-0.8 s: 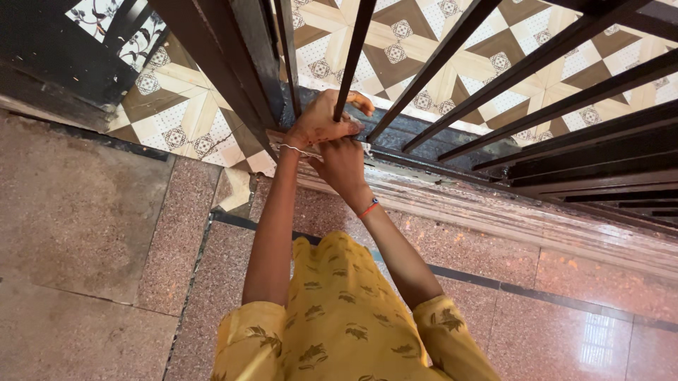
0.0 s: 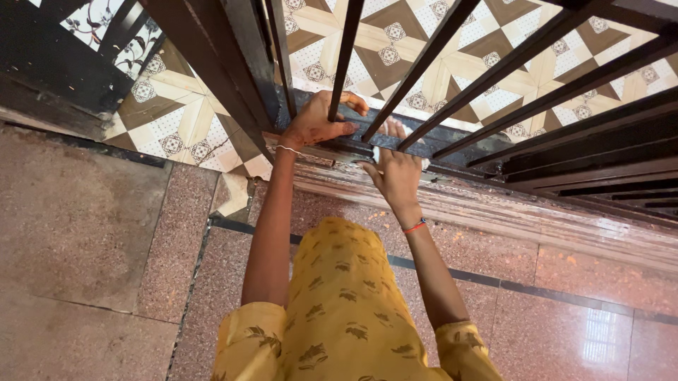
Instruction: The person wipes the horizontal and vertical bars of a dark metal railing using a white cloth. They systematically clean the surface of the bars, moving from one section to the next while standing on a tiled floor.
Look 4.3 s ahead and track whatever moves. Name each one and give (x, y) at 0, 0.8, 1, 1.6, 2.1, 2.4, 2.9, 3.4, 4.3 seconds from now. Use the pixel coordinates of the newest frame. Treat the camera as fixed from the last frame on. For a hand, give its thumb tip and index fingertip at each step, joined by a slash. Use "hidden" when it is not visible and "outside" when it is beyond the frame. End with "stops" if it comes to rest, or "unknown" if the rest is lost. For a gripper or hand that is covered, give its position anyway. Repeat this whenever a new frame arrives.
white cloth: (400, 157) (470, 164) (453, 162) (354, 124) (357, 121) (418, 151) (470, 162) (426, 173) (436, 119)
right hand: (360, 165)/(383, 130) (414, 179)/(450, 165) (395, 172)/(427, 162) (311, 163)/(322, 128) (324, 162)/(346, 120) (368, 171)/(402, 127) (412, 175)/(445, 146) (422, 176)/(417, 166) (441, 135)/(440, 89)

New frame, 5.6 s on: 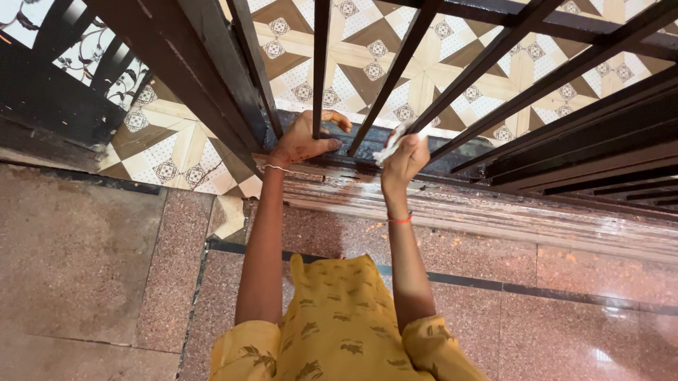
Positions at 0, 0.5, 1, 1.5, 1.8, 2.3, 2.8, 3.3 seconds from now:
white cloth: (396, 144) (387, 154) (451, 100) (477, 88) (420, 131) (392, 159) (420, 133) (521, 70)
right hand: (414, 140)/(397, 136) (396, 145)/(388, 138) (492, 92)/(443, 67) (537, 72)/(478, 64) (476, 119)/(426, 120) (422, 144)/(393, 145) (449, 136)/(438, 105) (499, 69)/(526, 48)

